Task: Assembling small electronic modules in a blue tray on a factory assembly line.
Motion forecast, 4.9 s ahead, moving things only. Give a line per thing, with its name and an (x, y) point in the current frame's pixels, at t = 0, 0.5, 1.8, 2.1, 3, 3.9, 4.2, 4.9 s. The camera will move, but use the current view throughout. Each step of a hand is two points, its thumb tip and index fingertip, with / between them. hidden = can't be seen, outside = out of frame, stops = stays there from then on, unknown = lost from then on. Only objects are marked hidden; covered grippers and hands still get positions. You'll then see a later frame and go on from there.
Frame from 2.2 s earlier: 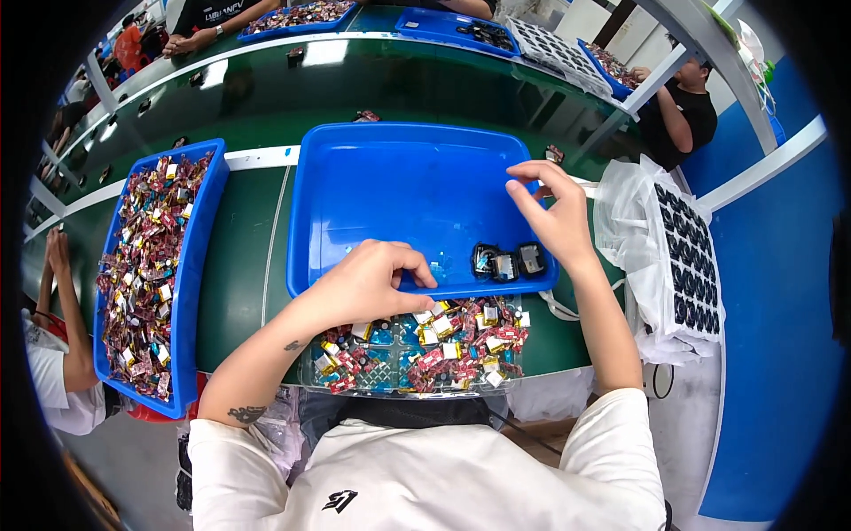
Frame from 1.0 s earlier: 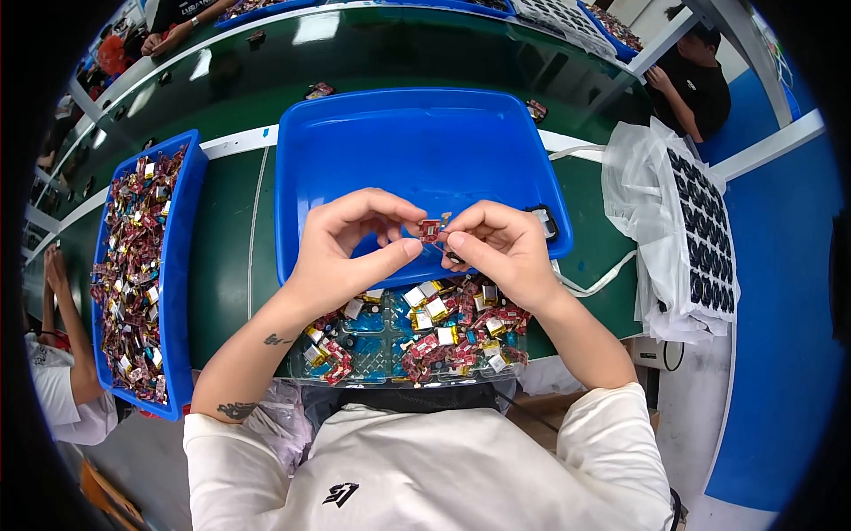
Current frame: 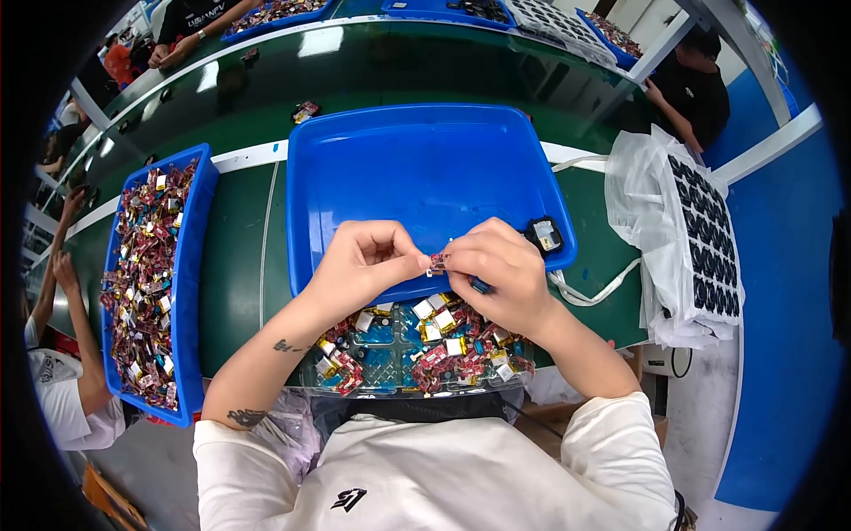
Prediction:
red circuit board with battery: (437, 263) (456, 282) (415, 269) (409, 262) (400, 254) (393, 255) (393, 258) (428, 256)
black plastic casing: hidden hidden hidden hidden (512, 205) (438, 254) (438, 255) (453, 250)
left hand: (422, 262)/(417, 264) (444, 284)/(440, 275) (438, 277)/(438, 272) (436, 270)/(436, 268) (428, 263)/(427, 262) (422, 256)/(421, 252) (422, 255)/(422, 250) (426, 265)/(419, 259)
right hand: (453, 271)/(455, 262) (467, 280)/(465, 242) (455, 277)/(455, 281) (518, 205)/(525, 215) (516, 202)/(523, 174) (437, 258)/(448, 230) (440, 251)/(451, 237) (455, 247)/(455, 225)

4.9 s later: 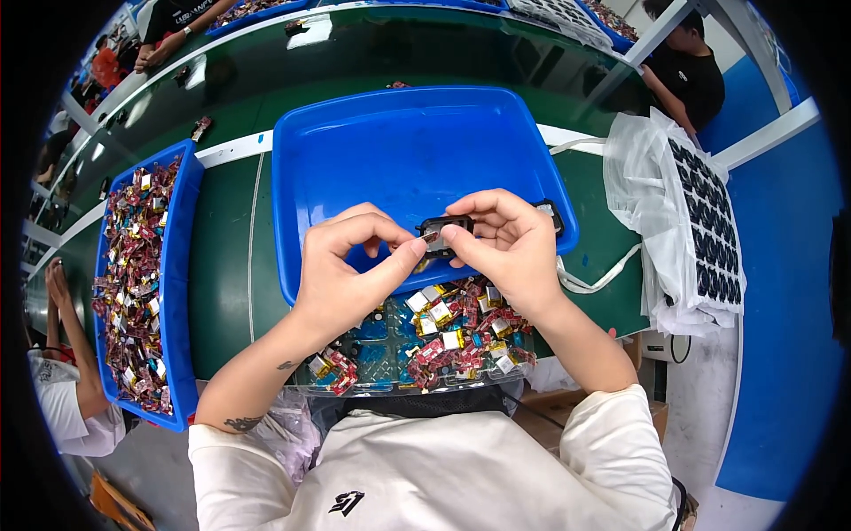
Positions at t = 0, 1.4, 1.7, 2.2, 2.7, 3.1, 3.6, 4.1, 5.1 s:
red circuit board with battery: (418, 243) (546, 99) (542, 106) (509, 101) stops
black plastic casing: (445, 235) (551, 95) (543, 103) (512, 101) (512, 101) hidden hidden hidden hidden
red circuit board with battery: hidden hidden hidden hidden hidden (462, 261) (437, 248) (434, 247) (436, 256)
left hand: (418, 252)/(410, 246) (440, 268)/(421, 261) (440, 256)/(426, 258) (402, 204)/(398, 227) (405, 221)/(398, 229) (423, 243)/(418, 243) (429, 268)/(420, 253) (426, 260)/(417, 253) (415, 270)/(408, 267)
right hand: (448, 232)/(448, 209) (555, 86)/(555, 82) (549, 100)/(554, 98) (472, 322)/(448, 311) (470, 311)/(457, 297) (458, 245)/(453, 233) (446, 242)/(455, 219) (447, 247)/(459, 228) (468, 247)/(467, 255)

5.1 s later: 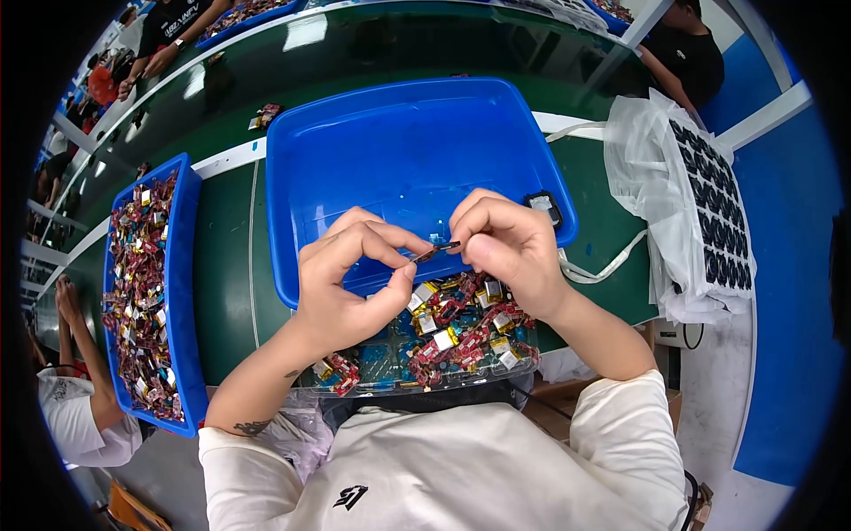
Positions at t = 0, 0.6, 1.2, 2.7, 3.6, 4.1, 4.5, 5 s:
red circuit board with battery: (428, 254) (381, 250) (384, 251) (343, 215) (379, 264) (378, 258) (381, 261) (404, 243)
black plastic casing: (543, 208) (543, 208) (543, 208) (543, 208) (438, 246) (432, 252) (436, 252) (443, 236)
left hand: (409, 269)/(400, 266) (421, 248)/(420, 242) (421, 252)/(418, 246) (368, 194)/(375, 197) (416, 263)/(410, 257) (413, 254)/(407, 254) (417, 258)/(411, 254) (415, 248)/(409, 238)
right hand: (460, 243)/(461, 252) (443, 244)/(440, 240) (445, 250)/(440, 253) (524, 229)/(526, 187) (441, 251)/(427, 237) (431, 264)/(415, 237) (433, 257)/(420, 241) (453, 224)/(435, 207)

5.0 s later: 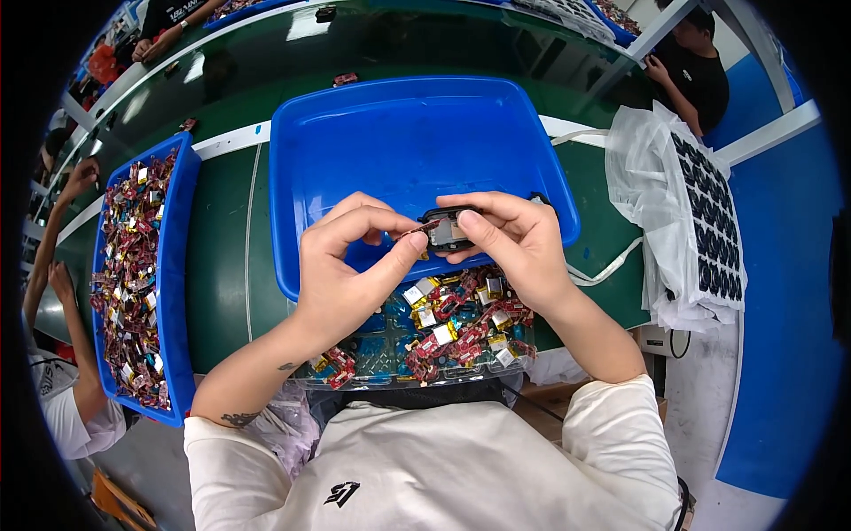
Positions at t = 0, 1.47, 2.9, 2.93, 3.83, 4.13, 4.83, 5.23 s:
red circuit board with battery: (419, 231) (435, 233) (484, 75) stops
black plastic casing: (449, 230) (437, 224) hidden hidden hidden hidden (457, 70) (457, 70)
red circuit board with battery: hidden hidden hidden hidden (458, 271) (453, 264) (446, 260) (423, 262)
left hand: (420, 240)/(415, 230) (423, 236)/(413, 225) (408, 211)/(394, 245) (413, 215)/(399, 248) (438, 279)/(454, 258) (430, 271)/(429, 262) (439, 275)/(421, 271) (435, 275)/(431, 250)
right hand: (461, 218)/(442, 201) (451, 232)/(459, 208) (466, 306)/(456, 300) (467, 303)/(458, 298) (470, 249)/(457, 243) (469, 249)/(463, 244) (464, 259)/(460, 221) (463, 259)/(461, 233)

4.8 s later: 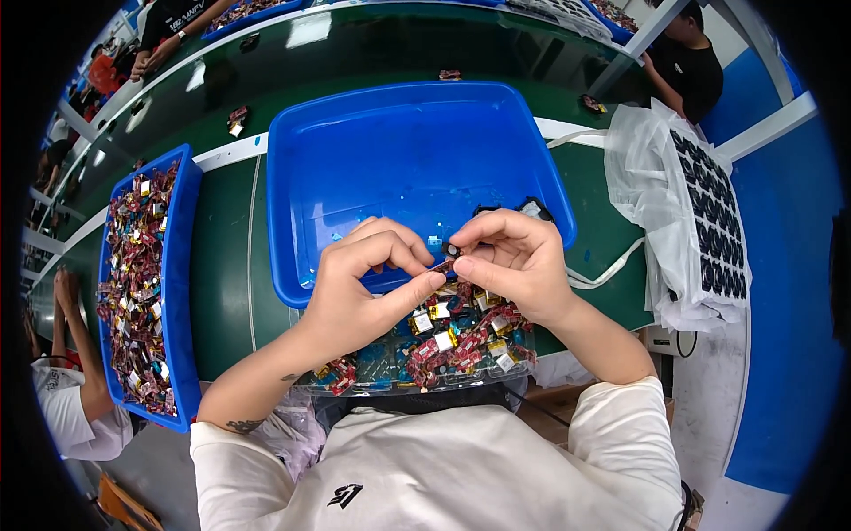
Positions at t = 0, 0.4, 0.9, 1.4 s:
red circuit board with battery: (441, 267) (419, 270) (404, 269) (398, 266)
left hand: (435, 282)/(417, 278) (431, 282)/(426, 257) (434, 275)/(431, 267) (429, 268)/(423, 263)
right hand: (459, 265)/(455, 227) (459, 265)/(456, 240) (454, 278)/(447, 268) (455, 284)/(466, 277)

